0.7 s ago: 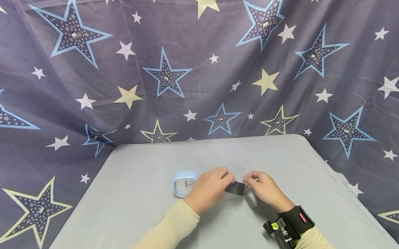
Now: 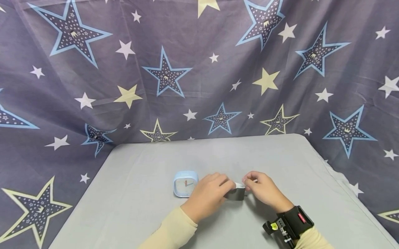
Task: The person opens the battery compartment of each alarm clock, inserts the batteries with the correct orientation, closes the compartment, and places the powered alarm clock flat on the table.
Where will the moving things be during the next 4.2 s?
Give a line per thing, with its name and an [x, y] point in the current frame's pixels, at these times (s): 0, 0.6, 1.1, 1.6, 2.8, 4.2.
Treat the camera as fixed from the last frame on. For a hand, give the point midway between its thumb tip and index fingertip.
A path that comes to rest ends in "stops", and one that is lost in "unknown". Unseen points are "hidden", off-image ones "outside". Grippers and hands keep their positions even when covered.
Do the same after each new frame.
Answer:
left hand: [223, 190] [220, 196] [218, 198] [217, 200] stops
right hand: [238, 179] [236, 183] [237, 183] [237, 183] [235, 187] [233, 191]

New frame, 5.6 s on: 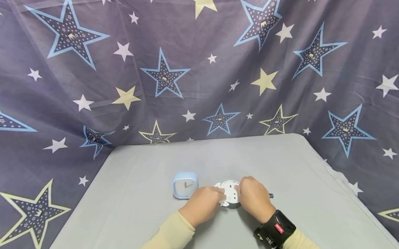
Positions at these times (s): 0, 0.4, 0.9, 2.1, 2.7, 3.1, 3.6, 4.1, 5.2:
small white battery cover: [238, 192] hidden hidden hidden hidden [236, 181] [239, 177] [242, 175] [246, 180]
right hand: [233, 188] [232, 191] [233, 188] [235, 189] [234, 189] [237, 185] [238, 178] [241, 176] [244, 179]

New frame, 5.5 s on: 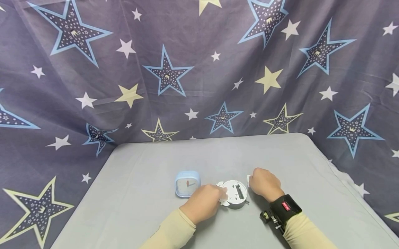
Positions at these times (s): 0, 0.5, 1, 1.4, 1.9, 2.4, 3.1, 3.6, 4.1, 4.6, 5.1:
dark blue battery: [270, 195] [270, 195] [270, 195] [270, 195] [270, 195] [267, 196] [268, 195] [269, 193] [259, 178] [254, 180] [250, 182]
right hand: [248, 180] [248, 181] [250, 179] [252, 179] [255, 186] [261, 196] [262, 190] [259, 186] [252, 180] [248, 182] [241, 182]

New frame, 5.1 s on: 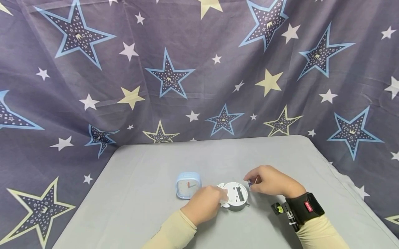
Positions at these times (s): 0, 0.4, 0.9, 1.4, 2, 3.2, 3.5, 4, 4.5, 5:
dark blue battery: [251, 183] [246, 186] [244, 192] [243, 193] [241, 193] stops
right hand: [242, 183] [240, 187] [238, 192] [237, 191] [237, 192] [234, 188] [234, 188] [234, 193] stops

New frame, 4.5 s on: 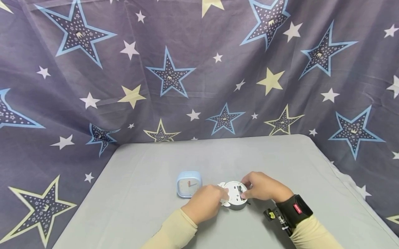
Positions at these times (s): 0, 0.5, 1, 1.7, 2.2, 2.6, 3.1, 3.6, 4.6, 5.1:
right hand: [236, 193] [236, 193] [236, 194] [238, 193] [238, 192] [242, 180] [245, 182] [246, 183] [248, 183] [250, 181]

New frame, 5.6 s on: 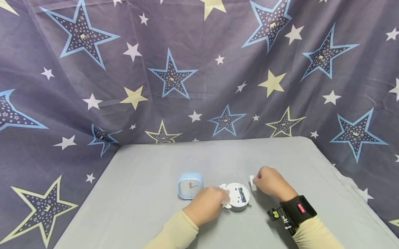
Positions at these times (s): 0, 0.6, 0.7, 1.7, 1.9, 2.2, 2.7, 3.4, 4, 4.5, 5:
small white battery cover: [252, 183] [249, 187] [248, 188] [244, 193] stops
right hand: [252, 181] [251, 185] [250, 186] [243, 191] [243, 191] [242, 191] [242, 191] [241, 191] [241, 191] [242, 190] [238, 191]

